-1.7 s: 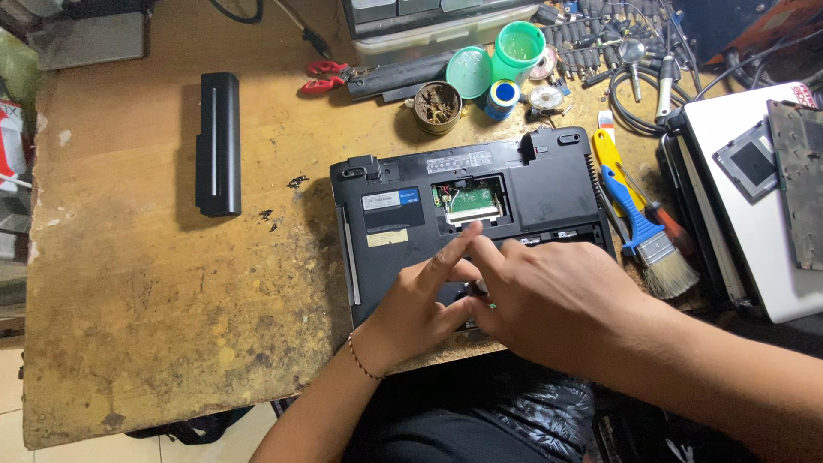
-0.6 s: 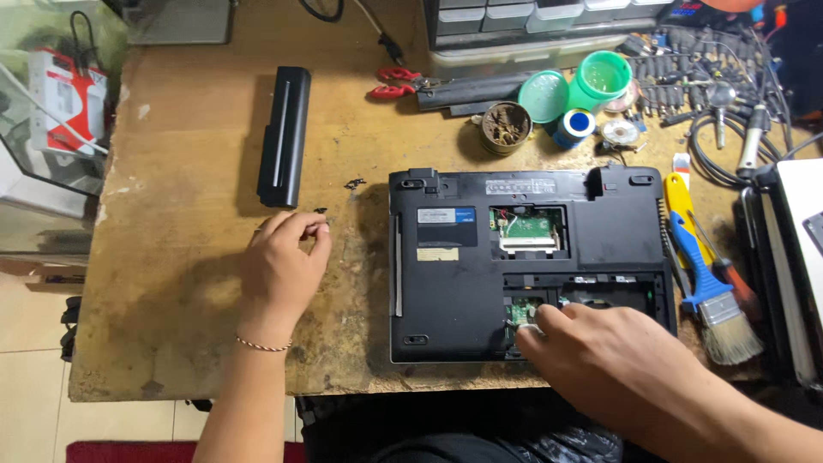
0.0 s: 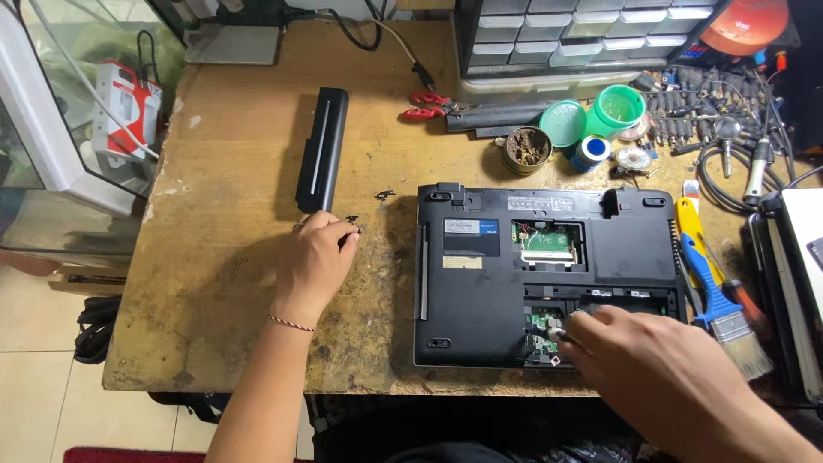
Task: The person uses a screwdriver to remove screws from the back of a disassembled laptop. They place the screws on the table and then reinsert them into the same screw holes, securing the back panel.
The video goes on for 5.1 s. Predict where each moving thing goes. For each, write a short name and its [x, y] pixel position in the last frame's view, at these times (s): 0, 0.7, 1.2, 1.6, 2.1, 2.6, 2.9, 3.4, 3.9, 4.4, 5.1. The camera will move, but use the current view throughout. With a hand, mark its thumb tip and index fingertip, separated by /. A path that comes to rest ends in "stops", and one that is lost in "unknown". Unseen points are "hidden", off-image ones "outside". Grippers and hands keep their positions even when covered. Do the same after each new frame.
gray and white precision screwdriver: [563, 336] [682, 392] [689, 406] [689, 415] [697, 402] [642, 385] [626, 380] [577, 363] [573, 362] [569, 360] [577, 363]
tiny black screw: hidden [559, 345] [569, 357] [566, 368] [608, 366] [584, 357] [576, 355] hidden hidden hidden hidden
left hand: [353, 233]/[351, 231] [538, 345]/[532, 333] [557, 359]/[550, 351] [566, 380]/[552, 367] [543, 347]/[560, 342] [539, 360]/[541, 360] [540, 365]/[542, 360] [592, 399]/[593, 311] [584, 373]/[617, 300] [602, 398]/[628, 296] [579, 373]/[626, 311]
right hand: [567, 349]/[598, 354] [692, 401]/[735, 399] [687, 415]/[729, 415] [694, 431]/[745, 429] [692, 414]/[718, 413] [630, 386]/[650, 392] [617, 382]/[636, 386] [606, 379]/[616, 384] [603, 379]/[602, 364] [580, 371]/[618, 371] [576, 369]/[622, 377]

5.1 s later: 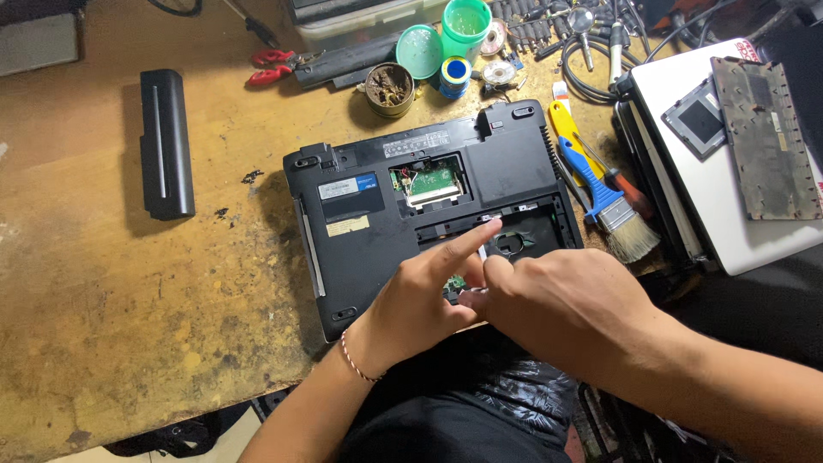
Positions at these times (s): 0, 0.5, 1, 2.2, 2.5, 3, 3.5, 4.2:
gray and white precision screwdriver: [476, 293] [472, 291] [468, 291] [505, 276] [515, 261] [538, 294] [550, 301] [577, 290]
tiny black screw: hidden hidden hidden hidden hidden [423, 283] [440, 293] [510, 283]
left hand: [480, 302]/[493, 229] [478, 316]/[484, 218] [443, 281]/[469, 227] [237, 231]/[236, 220] [239, 229]/[240, 224] [422, 291]/[407, 285] [443, 299]/[431, 294] [486, 300]/[499, 287]
right hand: [475, 299]/[518, 294] [491, 286]/[492, 269] [516, 296]/[506, 296] [522, 276]/[532, 278] [534, 268]/[547, 259] [543, 302]/[589, 295] [553, 315]/[598, 300] [575, 301]/[602, 297]

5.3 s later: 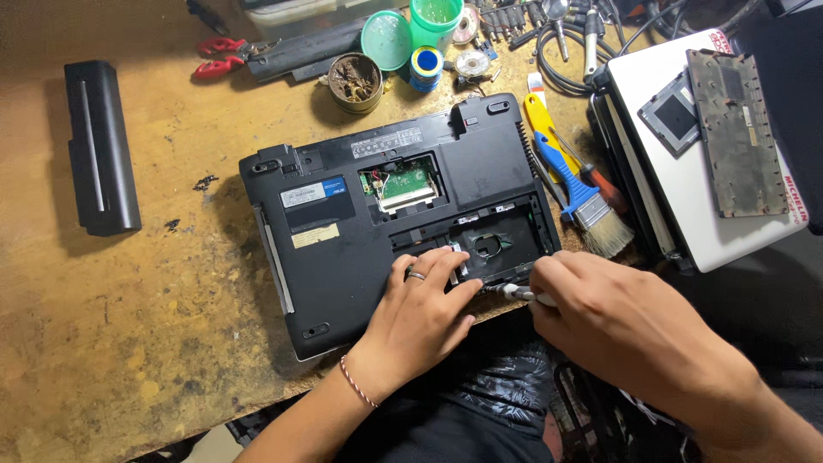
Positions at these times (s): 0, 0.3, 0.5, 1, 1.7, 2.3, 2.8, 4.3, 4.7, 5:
gray and white precision screwdriver: [530, 295] [506, 289] [501, 289] [486, 288] [506, 288] [510, 286] hidden [517, 277] [501, 269] [498, 264]
left hand: [466, 319]/[474, 287] [495, 337]/[499, 243] [517, 314]/[508, 219] [493, 298]/[508, 215] [488, 304]/[521, 218] [495, 301]/[526, 214] [524, 301]/[524, 218] [155, 225]/[158, 210] [174, 220]/[182, 227] [177, 216]/[179, 226]
right hand: [545, 303]/[560, 301] [538, 290]/[535, 299] [500, 281]/[526, 275] [515, 284]/[518, 279] [502, 301]/[513, 286] [523, 292]/[520, 279] [521, 287]/[511, 268] [526, 278]/[545, 266] [509, 271]/[525, 266] [505, 268]/[525, 259]

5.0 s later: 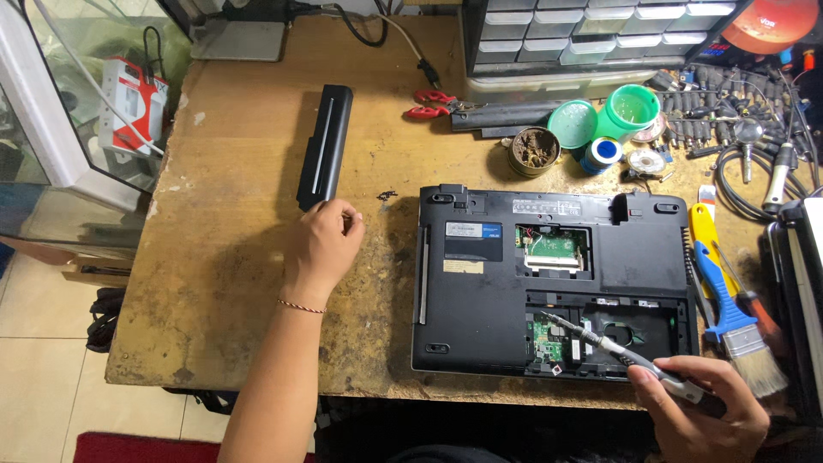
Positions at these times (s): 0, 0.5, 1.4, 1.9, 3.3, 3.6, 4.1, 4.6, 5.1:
gray and white precision screwdriver: [628, 358] [625, 365] [660, 381] [661, 407] [708, 437] stops
tiny black screw: hidden hidden [575, 346] [561, 346] [598, 382] [601, 380] [599, 381] [608, 387] [599, 380]
left hand: [356, 215]/[354, 223] [357, 211]/[355, 217] [563, 349]/[559, 339] [551, 344]/[552, 329] [590, 389]/[592, 372] [590, 388]/[594, 369] [594, 390]/[596, 373] [599, 399]/[602, 380] [606, 400]/[610, 371]
right hand: [634, 364]/[660, 364] [634, 373]/[658, 373] [678, 408]/[704, 405] [665, 420]/[711, 437] [707, 450]/[755, 460] [715, 451]/[762, 461] [718, 456]/[760, 462] [713, 451]/[755, 456] [717, 447]/[765, 457]

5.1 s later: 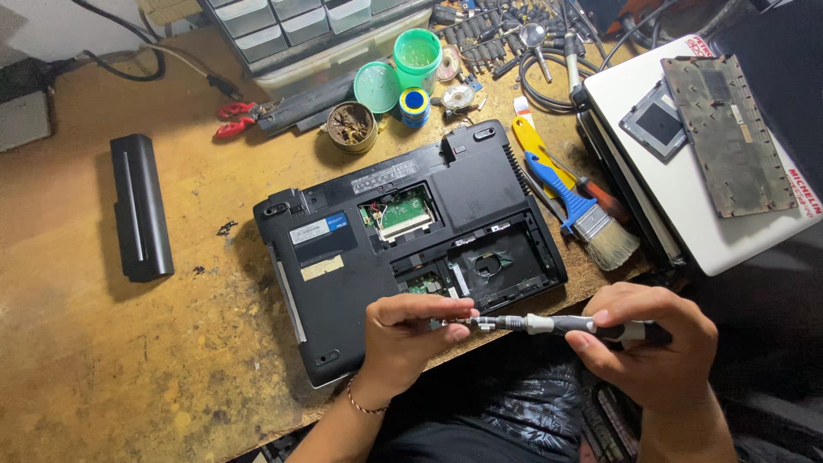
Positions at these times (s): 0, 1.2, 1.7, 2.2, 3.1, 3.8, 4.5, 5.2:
gray and white precision screwdriver: [563, 325] [587, 305] [577, 298] [547, 291] hidden hidden [549, 281] [581, 284]
tiny black screw: [458, 320] [526, 294] [527, 290] hidden hidden hidden hidden hidden
left hand: [470, 335]/[463, 308] [512, 311]/[515, 300] [519, 304]/[517, 289] [507, 313]/[514, 293] [557, 310]/[558, 207] [547, 303]/[559, 203] [554, 292]/[558, 211] [367, 264]/[358, 239]
right hand: [568, 331]/[600, 322] [581, 311]/[604, 313] [577, 305]/[595, 306] [537, 301]/[579, 294] [554, 278]/[577, 271] [541, 286]/[566, 259] [550, 287]/[554, 242] [581, 302]/[606, 292]

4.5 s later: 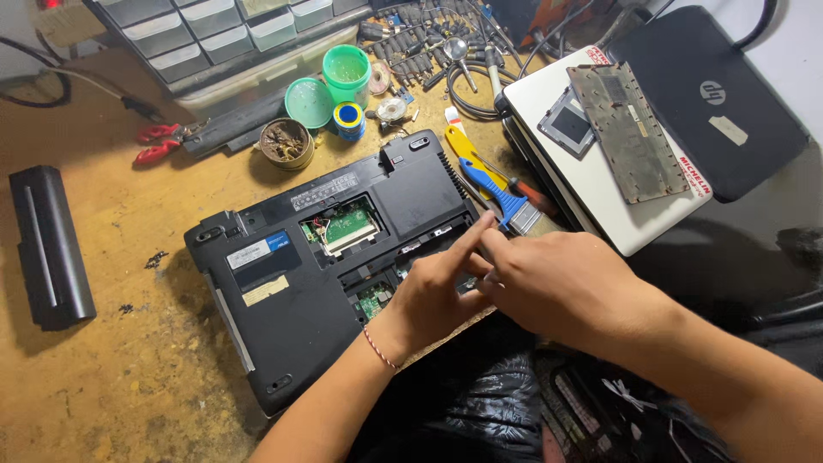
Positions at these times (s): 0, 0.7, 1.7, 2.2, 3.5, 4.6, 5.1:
gray and white precision screwdriver: [490, 277] [519, 276] [491, 246] [466, 244] [476, 253] [529, 318] [574, 327]
tiny black screw: hidden hidden hidden hidden hidden [433, 302] [475, 302]
left hand: [495, 286]/[489, 210] [312, 280]/[300, 255] [134, 312]/[136, 299] [126, 303]/[129, 304] [143, 294]/[152, 305] [418, 297]/[433, 300] [468, 300]/[473, 301]
right hand: [491, 282]/[490, 240] [521, 293]/[541, 281] [501, 248]/[516, 237] [474, 247]/[486, 235] [485, 255]/[498, 249] [540, 324]/[565, 316] [583, 339]/[609, 333]

